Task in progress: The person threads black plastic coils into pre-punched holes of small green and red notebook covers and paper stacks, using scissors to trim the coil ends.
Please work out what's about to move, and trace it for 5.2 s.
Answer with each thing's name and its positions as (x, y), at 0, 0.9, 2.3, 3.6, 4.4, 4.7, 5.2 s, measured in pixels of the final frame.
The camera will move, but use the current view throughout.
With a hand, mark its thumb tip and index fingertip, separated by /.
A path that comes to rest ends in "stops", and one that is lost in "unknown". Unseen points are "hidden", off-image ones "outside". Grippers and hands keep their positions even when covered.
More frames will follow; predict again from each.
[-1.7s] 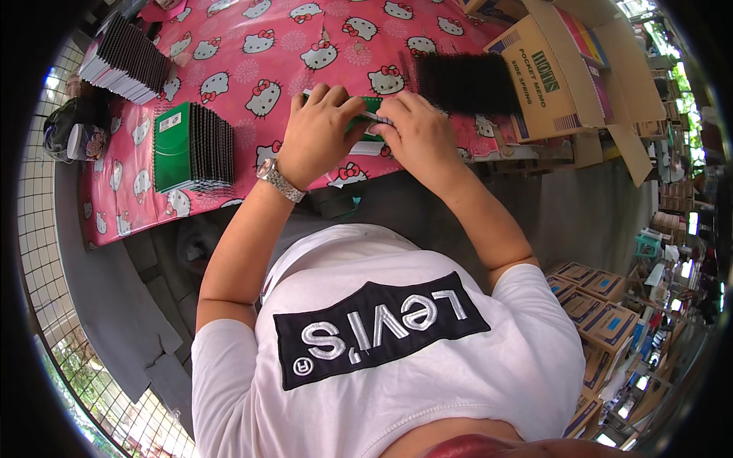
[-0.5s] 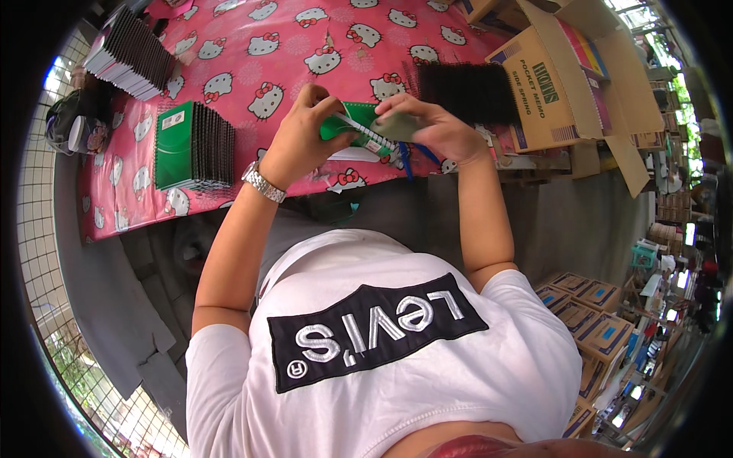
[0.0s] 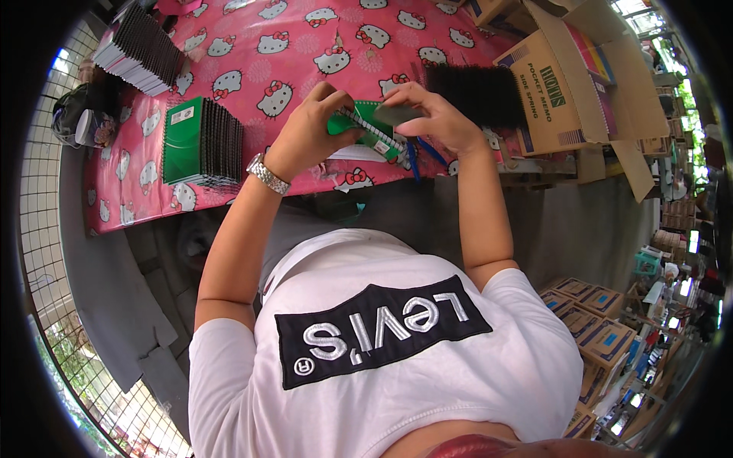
green spiral notebook: (364, 127) (364, 117) (190, 138) (183, 138) stops
green notebook with punched pages: hidden hidden (364, 121) (378, 110) (375, 113) (377, 108) (375, 106)
gray-green rubbing pad: (396, 114) (477, 147) stops
left hand: (358, 134)/(352, 109) (337, 112)/(335, 104) (183, 127)/(176, 100) (358, 145)/(376, 109) (355, 148)/(374, 105) (359, 145)/(374, 98) (361, 145)/(373, 97)
right hand: (407, 134)/(385, 111) (412, 151)/(429, 133) (425, 148)/(436, 125) (390, 151)/(398, 74) (383, 164)/(398, 92) (389, 149)/(408, 75) (389, 149)/(394, 139)

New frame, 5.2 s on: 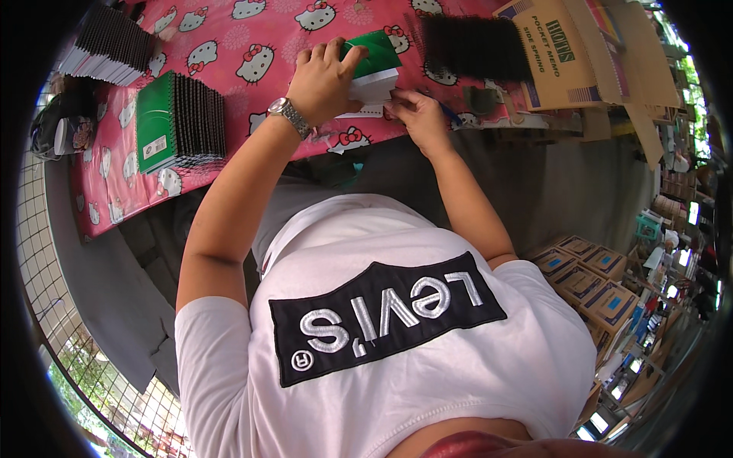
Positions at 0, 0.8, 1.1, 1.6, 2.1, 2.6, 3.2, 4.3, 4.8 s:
green notebook with punched pages: (366, 60) (368, 57) (364, 56) (353, 68) (350, 73) (344, 80) (351, 74) (353, 62) (336, 70)
black plastic coil: hidden hidden hidden hidden hidden hidden (425, 40) (396, 89) (373, 91)
left hand: (353, 102)/(364, 50) (355, 100)/(364, 46) (355, 99)/(357, 46) (333, 58)/(324, 31) (286, 64)/(263, 25) (338, 106)/(353, 91) (340, 95)/(353, 82) (353, 76)/(360, 58) (364, 71)/(364, 53)
right hand: (385, 105)/(389, 94) (389, 94)/(394, 91) (398, 86)/(386, 88) (367, 64)/(365, 66) (361, 84)/(351, 19) (350, 49)/(340, 37) (426, 46)/(432, 36) (420, 75)/(405, 66) (365, 115)/(385, 71)

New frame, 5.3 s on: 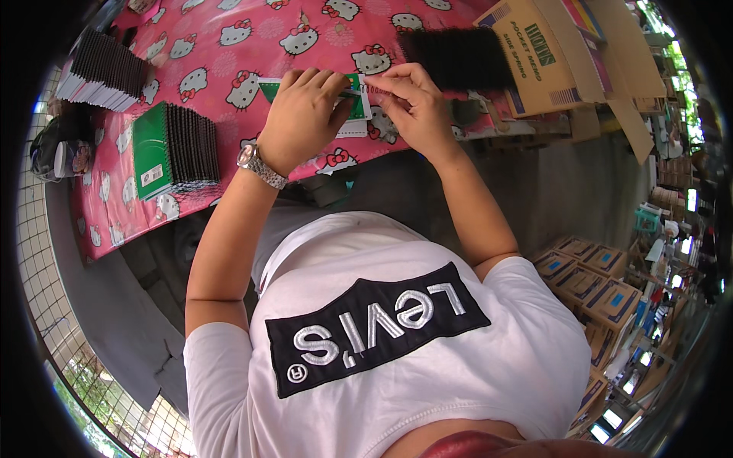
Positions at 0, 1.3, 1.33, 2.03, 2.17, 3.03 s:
green notebook with punched pages: (321, 96) (323, 97) (324, 96) (336, 100) (338, 102) (327, 103)
gray-green rubbing pad: (465, 111) hidden hidden (378, 91) (403, 87) (340, 73)
black plastic coil: (350, 94) (345, 110) (345, 110) (355, 101) (359, 103) (331, 87)
left hand: (345, 100)/(344, 86) (342, 111)/(345, 96) (340, 110)/(345, 96) (346, 111)/(337, 89) (344, 111)/(338, 88) (314, 93)/(309, 74)
right hand: (380, 98)/(366, 82) (418, 82)/(426, 75) (433, 75)/(444, 71) (386, 87)/(365, 91) (421, 75)/(375, 82) (356, 67)/(337, 70)

